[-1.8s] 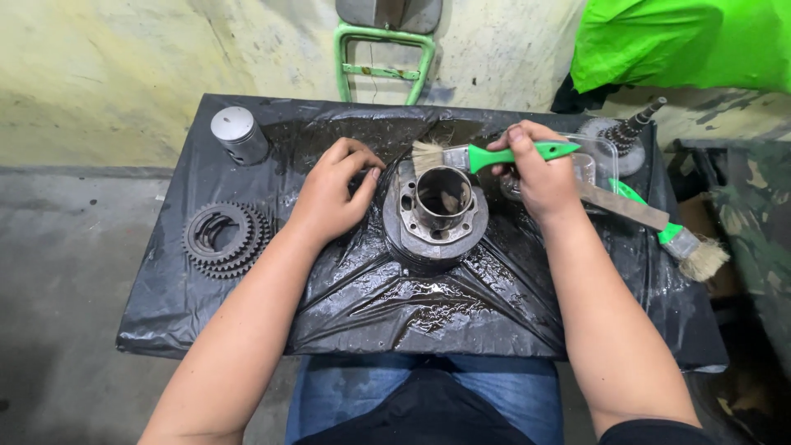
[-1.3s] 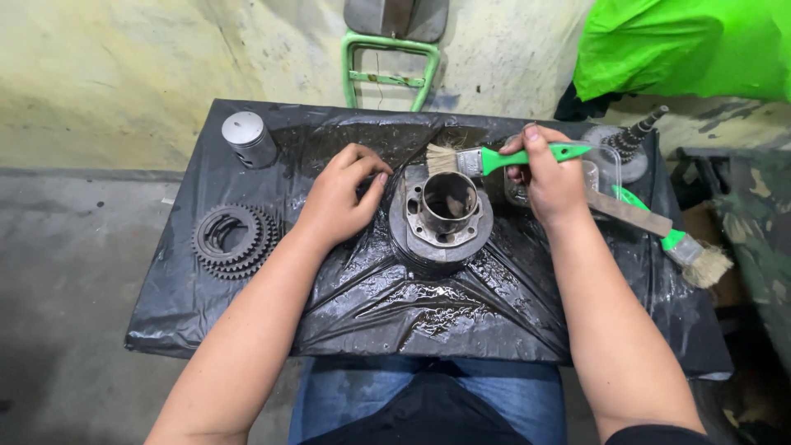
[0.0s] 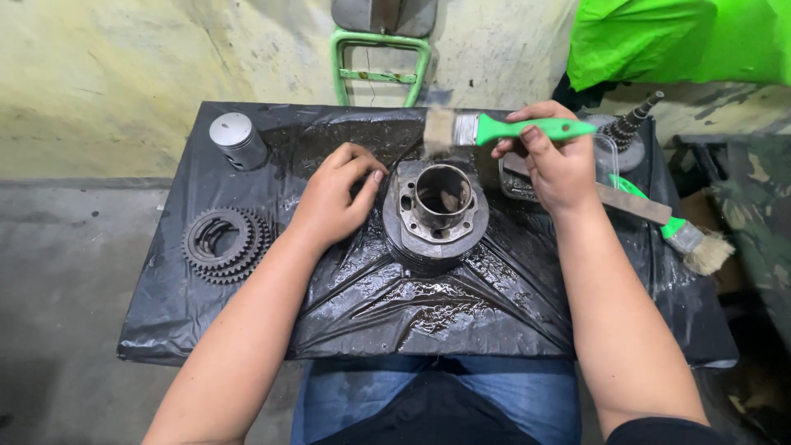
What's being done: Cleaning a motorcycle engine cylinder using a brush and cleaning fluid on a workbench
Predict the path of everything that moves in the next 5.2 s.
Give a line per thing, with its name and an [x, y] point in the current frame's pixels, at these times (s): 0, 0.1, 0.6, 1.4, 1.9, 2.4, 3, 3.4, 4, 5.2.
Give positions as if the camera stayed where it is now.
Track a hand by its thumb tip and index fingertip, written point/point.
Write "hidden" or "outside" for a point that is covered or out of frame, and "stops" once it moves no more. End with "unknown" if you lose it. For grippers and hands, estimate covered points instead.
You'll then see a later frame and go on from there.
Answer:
green-handled paintbrush: [504, 129] [505, 135] [503, 133] [497, 136] [488, 144] [468, 144] [469, 151] [482, 138] [478, 150] [530, 142]
right hand: [526, 126]/[513, 118] [524, 120]/[512, 120] [528, 122]/[511, 121] [516, 121]/[509, 127] [506, 123]/[494, 136] [479, 132]/[472, 135] [483, 138]/[476, 142] [493, 128]/[487, 132] [494, 135]/[484, 141] [563, 103]/[536, 132]

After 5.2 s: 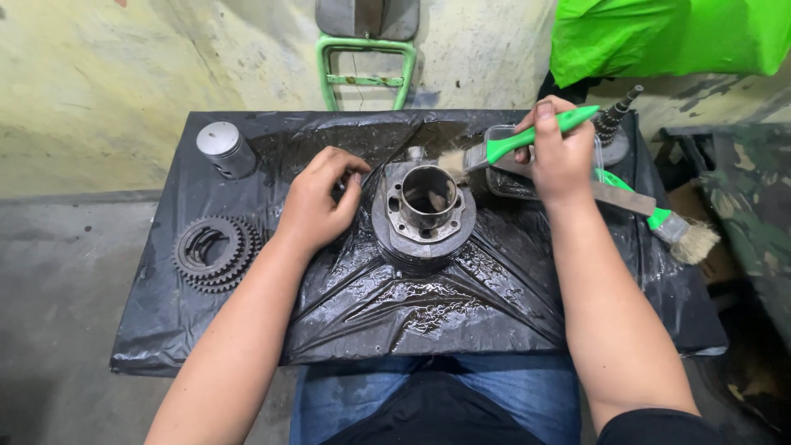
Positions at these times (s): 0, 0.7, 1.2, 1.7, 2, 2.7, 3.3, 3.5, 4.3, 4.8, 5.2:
green-handled paintbrush: [514, 141] [514, 154] [526, 150] [509, 148] [532, 126] [488, 132] [505, 151] [522, 143] [531, 129] [465, 142] [474, 141]
right hand: [544, 102]/[520, 131] [543, 105]/[519, 142] [548, 105]/[532, 139] [536, 105]/[517, 137] [571, 87]/[550, 109] [522, 127]/[508, 120] [523, 120]/[510, 141] [541, 109]/[526, 135] [560, 90]/[535, 118] [499, 119]/[470, 130] [503, 113]/[479, 126]

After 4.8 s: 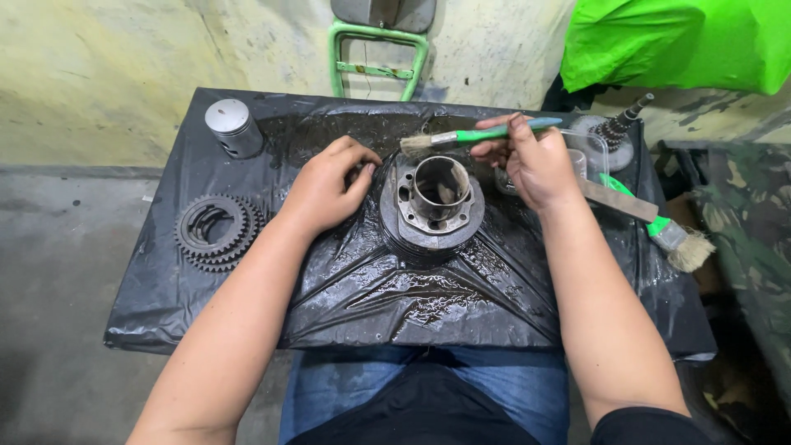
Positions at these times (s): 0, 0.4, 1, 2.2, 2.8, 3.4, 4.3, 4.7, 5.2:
green-handled paintbrush: [477, 135] [486, 135] [490, 138] [517, 139] [531, 137] [533, 151] [531, 148] [524, 147] [523, 138]
right hand: [513, 114]/[482, 123] [517, 108]/[491, 121] [520, 107]/[499, 124] [552, 100]/[522, 127] [566, 92]/[542, 125] [557, 99]/[530, 136] [563, 100]/[530, 135] [557, 104]/[528, 138] [551, 97]/[527, 126]

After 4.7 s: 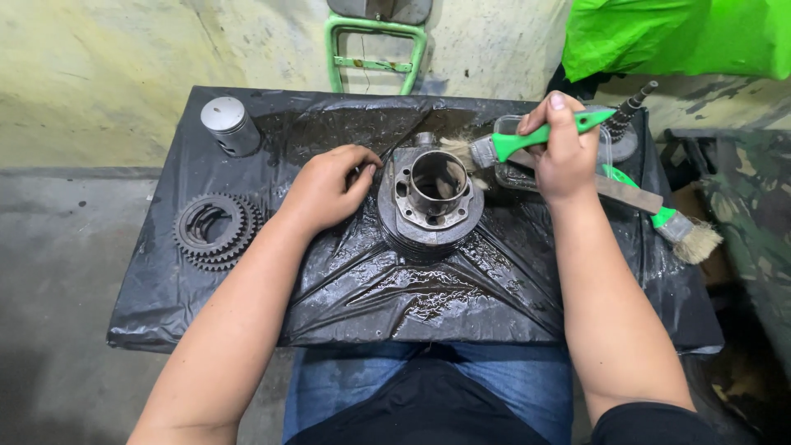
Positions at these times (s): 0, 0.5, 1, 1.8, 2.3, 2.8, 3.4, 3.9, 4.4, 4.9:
green-handled paintbrush: [524, 140] [523, 130] [527, 143] [525, 180] [474, 214] [400, 185] [382, 188] [379, 180] [376, 164] [371, 163]
left hand: [373, 169]/[379, 162] [371, 171]/[379, 166] [373, 168]/[380, 161] [373, 171]/[380, 163] [352, 147]/[361, 143] [344, 141]/[356, 139] [348, 143]/[355, 142] [354, 158]/[358, 149] [343, 145]/[347, 141] [349, 149]/[347, 142]
right hand: [557, 95]/[528, 131] [551, 88]/[526, 118] [550, 98]/[523, 136] [519, 139]/[510, 179] [442, 203]/[466, 223] [350, 179]/[399, 182] [344, 175]/[385, 190] [353, 154]/[379, 176] [356, 141]/[386, 145] [343, 140]/[383, 147]

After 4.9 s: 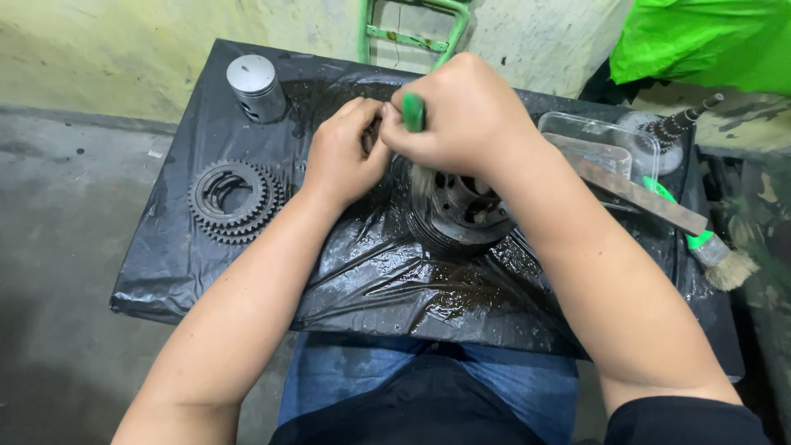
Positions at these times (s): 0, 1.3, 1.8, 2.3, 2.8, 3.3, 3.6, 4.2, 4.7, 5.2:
green-handled paintbrush: [418, 148] [414, 165] [406, 169] [420, 174] [429, 171] [459, 221] [535, 215] [562, 206] [597, 173] [596, 145]
left hand: [388, 129]/[387, 121] [381, 134]/[391, 127] [382, 145]/[392, 126] [379, 149]/[395, 130] [389, 140]/[398, 129] [388, 132]/[398, 127] [391, 134]/[399, 128] stops
right hand: [391, 119]/[434, 133] [388, 131]/[416, 148] [376, 144]/[419, 168] [392, 152]/[429, 172] [394, 145]/[418, 204] [414, 199]/[456, 240] [497, 189]/[528, 219] [553, 162]/[539, 206] [615, 122]/[588, 165] [623, 99]/[579, 138]

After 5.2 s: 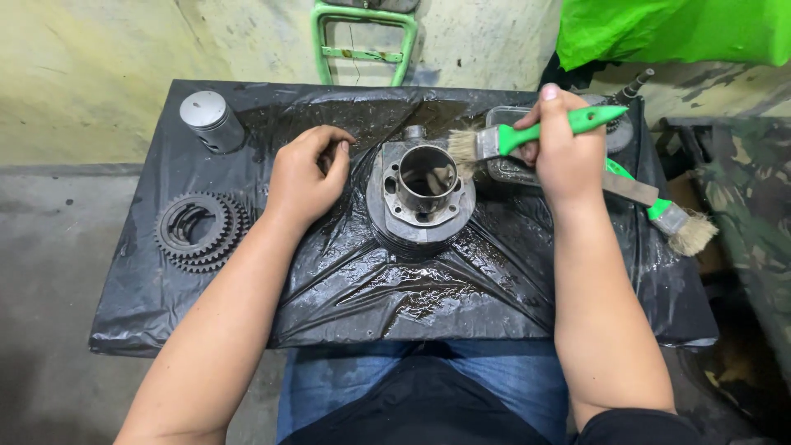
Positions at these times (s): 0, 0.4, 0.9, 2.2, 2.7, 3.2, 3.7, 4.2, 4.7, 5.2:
green-handled paintbrush: [530, 132] [519, 131] [522, 141] [509, 132] [492, 138] [491, 140] [532, 142] [532, 134] [499, 134] [512, 127]
right hand: [545, 86]/[515, 128] [536, 90]/[509, 125] [534, 94]/[511, 132] [526, 90]/[499, 122] [505, 98]/[484, 129] [508, 103]/[489, 126] [551, 93]/[522, 131] [563, 87]/[531, 127] [517, 95]/[493, 123] [529, 91]/[504, 115]

